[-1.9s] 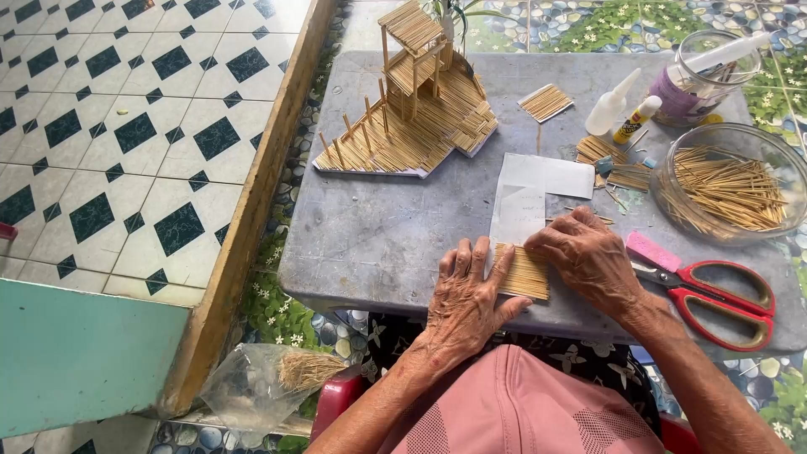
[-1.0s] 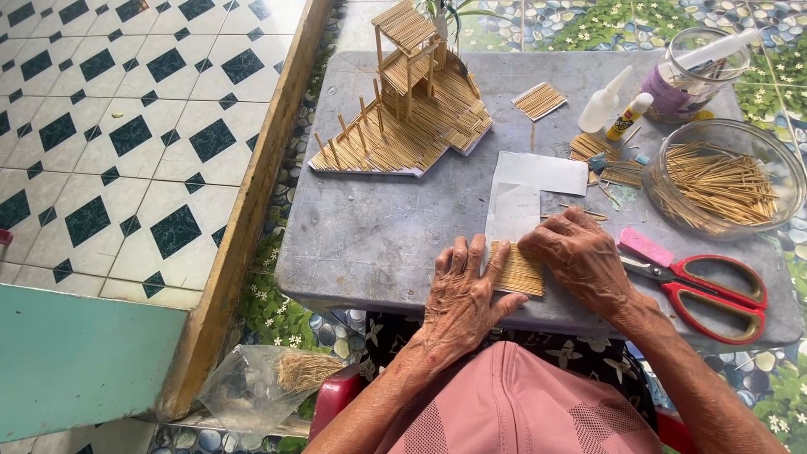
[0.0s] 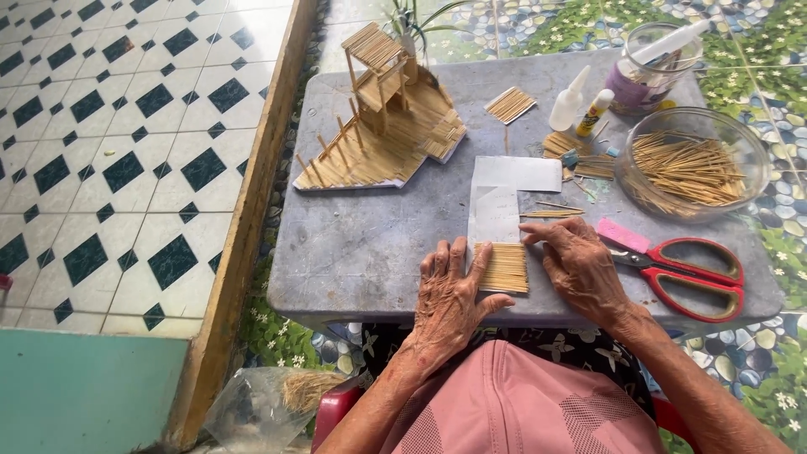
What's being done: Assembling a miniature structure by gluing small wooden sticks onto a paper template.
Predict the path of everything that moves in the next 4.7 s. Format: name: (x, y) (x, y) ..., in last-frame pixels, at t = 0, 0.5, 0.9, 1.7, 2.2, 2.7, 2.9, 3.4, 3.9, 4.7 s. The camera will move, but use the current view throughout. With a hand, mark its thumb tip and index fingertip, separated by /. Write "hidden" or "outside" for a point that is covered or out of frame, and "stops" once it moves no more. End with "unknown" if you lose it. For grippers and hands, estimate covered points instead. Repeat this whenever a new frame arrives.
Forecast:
thin wooden stick: hidden hidden hidden (656, 157) (503, 240) (494, 243) stops
right hand: (545, 248)/(521, 227) (670, 145)/(670, 144) (659, 148)/(657, 147) (658, 159)/(659, 154) (514, 239)/(512, 236) (500, 241)/(502, 243) (500, 241)/(501, 243) (502, 239)/(502, 241) (505, 254)/(482, 220) (507, 253)/(485, 221)

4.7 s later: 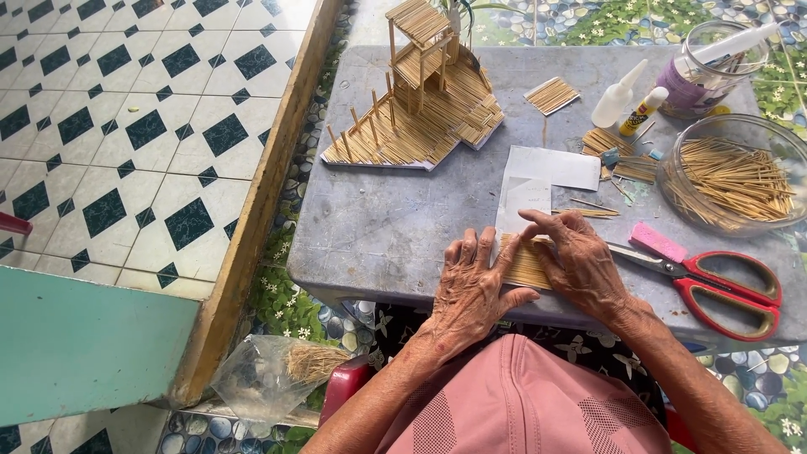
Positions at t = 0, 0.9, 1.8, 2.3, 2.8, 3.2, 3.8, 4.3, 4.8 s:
thin wooden stick: hidden hidden hidden hidden hidden hidden hidden (781, 127) (803, 111)
right hand: (540, 247)/(522, 212) (580, 246)/(561, 203) (572, 241)/(564, 206) unknown

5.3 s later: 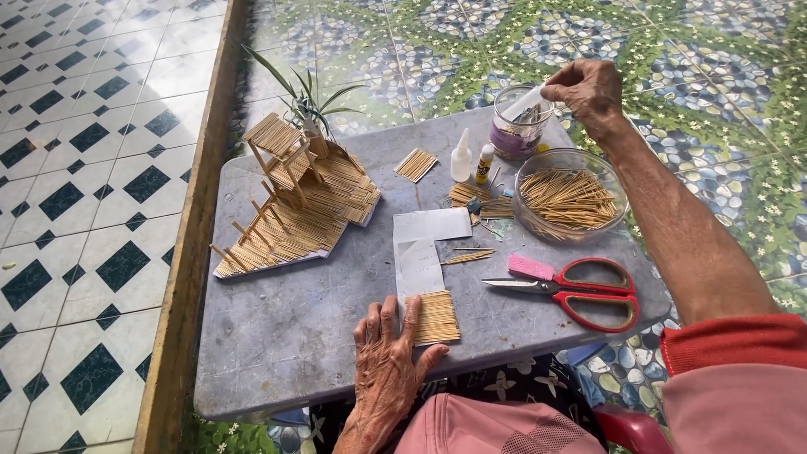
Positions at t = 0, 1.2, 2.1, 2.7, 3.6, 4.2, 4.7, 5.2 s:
thin wooden stick: hidden hidden (554, 174) (435, 283) (423, 291) stops
right hand: (543, 90)/(551, 83) (559, 183)/(557, 184) (560, 177)/(552, 176) (440, 283)/(437, 278) (428, 289)/(433, 290) (428, 290)/(432, 291) (466, 300)/(431, 271) (464, 303)/(429, 273)

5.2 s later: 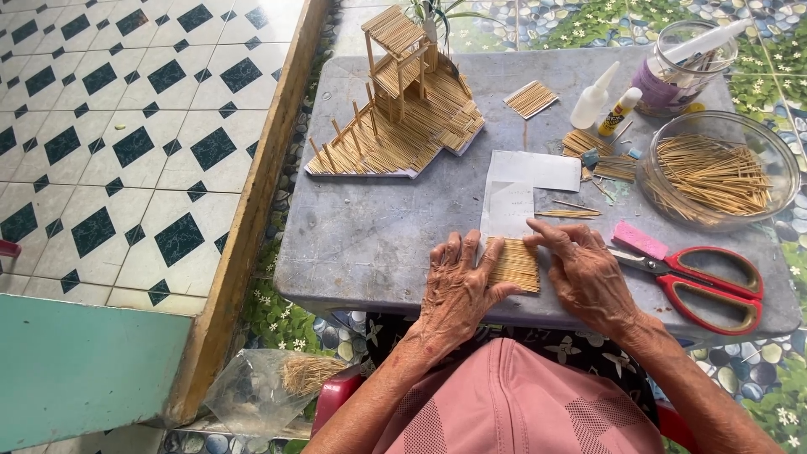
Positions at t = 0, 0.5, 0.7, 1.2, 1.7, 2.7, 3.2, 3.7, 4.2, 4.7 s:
right hand: (556, 260)/(529, 217) (557, 257)/(535, 212) (557, 259)/(530, 217) (554, 261)/(523, 219) (553, 262)/(523, 220) (692, 266)/(679, 234) (680, 389)/(674, 372) (642, 391)/(627, 377) (654, 402)/(647, 380) (799, 193)/outside

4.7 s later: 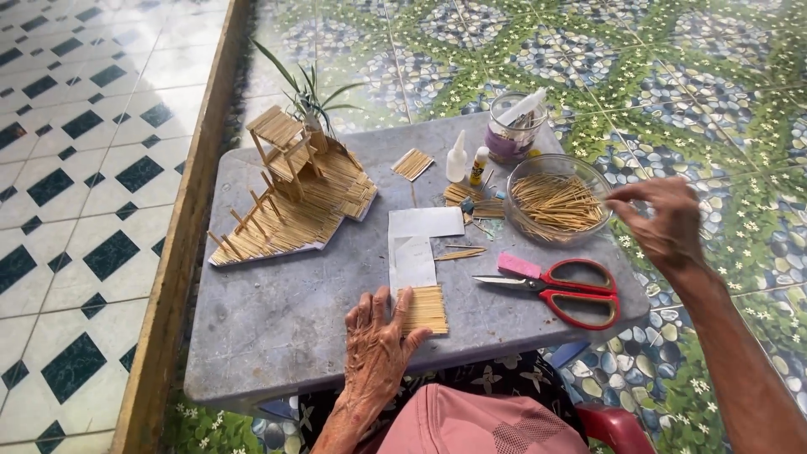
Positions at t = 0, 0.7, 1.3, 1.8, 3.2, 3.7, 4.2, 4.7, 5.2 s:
thin wooden stick: hidden hidden hidden hidden hidden (561, 194) (458, 250) (413, 282) (412, 285)
right hand: (606, 206)/(611, 200) (554, 196)/(561, 193) (565, 188)/(558, 180) (548, 225)/(555, 196) (558, 202)/(556, 200) (562, 195)/(561, 193) (472, 260)/(462, 249) (424, 279)/(427, 279) (427, 283)/(429, 284)

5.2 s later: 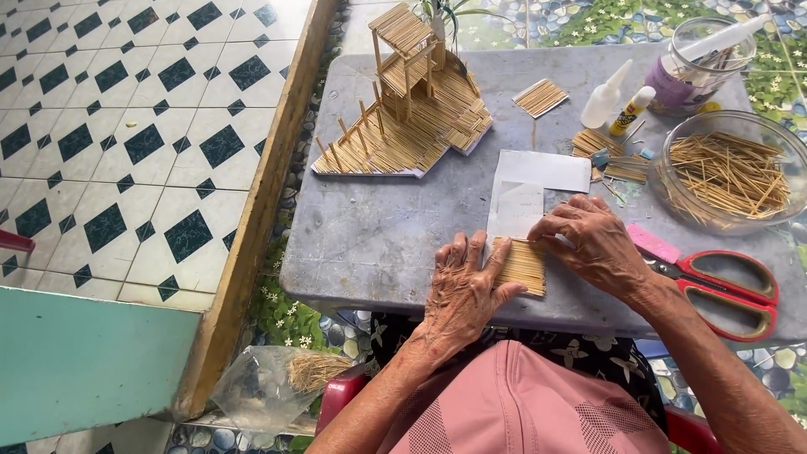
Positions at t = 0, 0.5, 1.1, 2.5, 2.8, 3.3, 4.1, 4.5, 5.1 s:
right hand: (535, 239)/(537, 241) (533, 239)/(535, 241) (535, 238)/(535, 238) (561, 251)/(542, 247) (561, 255)/(539, 250) (561, 254)/(539, 250) (651, 195)/(661, 192) (713, 172)/(714, 169) (716, 164)/(715, 170)

